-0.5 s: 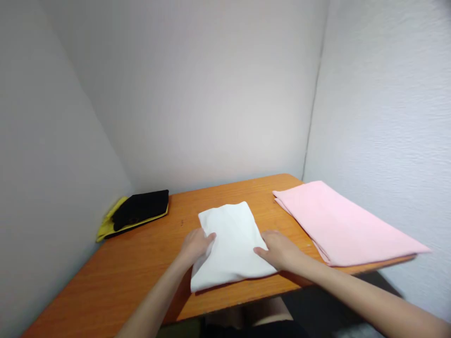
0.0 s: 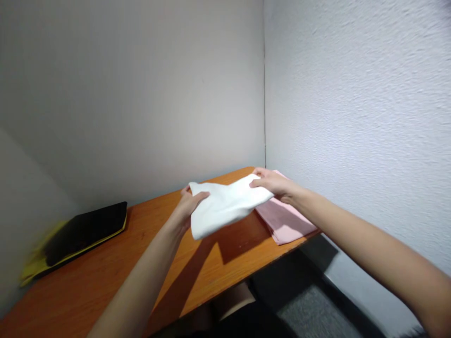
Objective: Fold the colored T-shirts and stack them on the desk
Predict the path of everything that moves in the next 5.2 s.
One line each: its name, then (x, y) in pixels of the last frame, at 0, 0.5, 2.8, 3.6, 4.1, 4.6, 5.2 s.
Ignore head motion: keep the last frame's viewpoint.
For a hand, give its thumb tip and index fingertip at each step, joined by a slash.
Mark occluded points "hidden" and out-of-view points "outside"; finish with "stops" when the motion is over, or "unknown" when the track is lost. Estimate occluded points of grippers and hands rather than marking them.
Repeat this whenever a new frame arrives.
white T-shirt: (227, 205) (290, 205) (258, 211) stops
black T-shirt with heart print: (88, 232) (88, 232) (114, 330) outside outside outside (197, 261)
left hand: (210, 194)/(193, 186) (277, 216)/(263, 194) (163, 337)/(145, 305) outside unknown
right hand: (251, 188)/(253, 181) (316, 202)/(313, 194) (221, 252)/(219, 246) outside (183, 270)/(193, 256) unknown

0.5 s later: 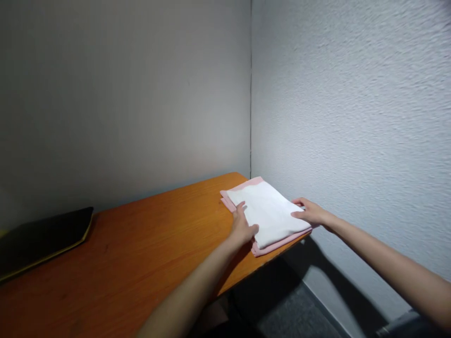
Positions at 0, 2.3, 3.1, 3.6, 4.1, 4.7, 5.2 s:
white T-shirt: (269, 214) (233, 223) stops
black T-shirt with heart print: (44, 239) outside outside outside outside (170, 275) (170, 266)
left hand: (256, 225)/(243, 201) outside outside unknown
right hand: (294, 211)/(292, 202) (190, 270)/(191, 261) outside (116, 312)/(139, 287) unknown

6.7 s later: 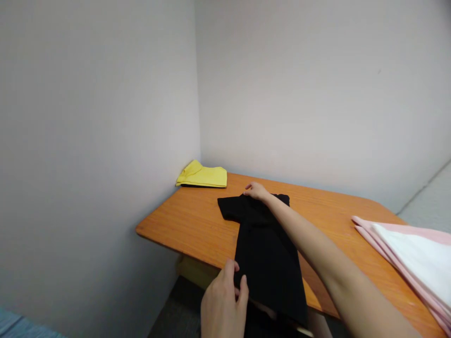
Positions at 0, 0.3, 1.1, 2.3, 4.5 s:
black T-shirt with heart print: (266, 253) (269, 253) (272, 253) (268, 247) outside
left hand: (240, 278)/(241, 277) (236, 279)/(237, 277) (219, 205)/(216, 208) (275, 223)/(278, 216) unknown
right hand: (247, 192)/(248, 188) (255, 198)/(258, 196) (246, 224)/(246, 214) (263, 299)/(250, 269) outside

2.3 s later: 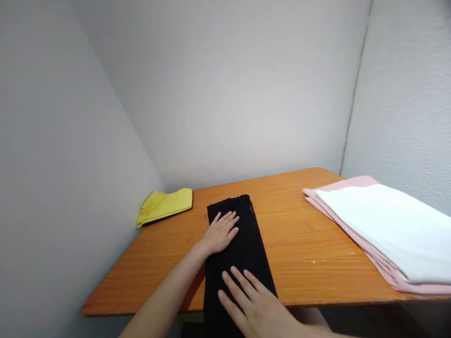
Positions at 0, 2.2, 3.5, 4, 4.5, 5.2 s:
black T-shirt with heart print: (238, 255) (418, 224) hidden (399, 228) stops
yellow T-shirt: (166, 205) (166, 205) (164, 204) (218, 243) (223, 276) (234, 284)
right hand: (235, 323)/(216, 295) (435, 206)/outside unknown

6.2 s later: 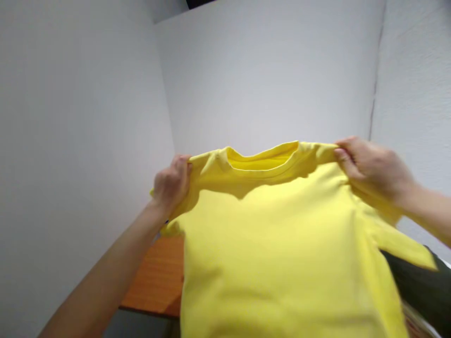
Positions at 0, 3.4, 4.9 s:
yellow T-shirt: (278, 249) (220, 235) (178, 233)
right hand: (327, 140)/(324, 136) (236, 165)/(238, 165) (186, 195)/(187, 193)

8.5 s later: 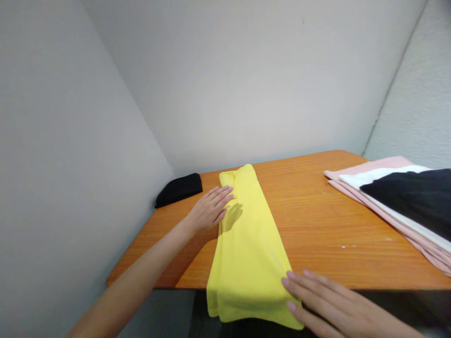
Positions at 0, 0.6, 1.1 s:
yellow T-shirt: (248, 249) (251, 248) (249, 262)
left hand: (226, 210)/(235, 198) (213, 318)/(219, 307) (210, 304)/(208, 323)
right hand: (316, 333)/(287, 309) (321, 332)/(309, 318) (297, 324)/(293, 331)

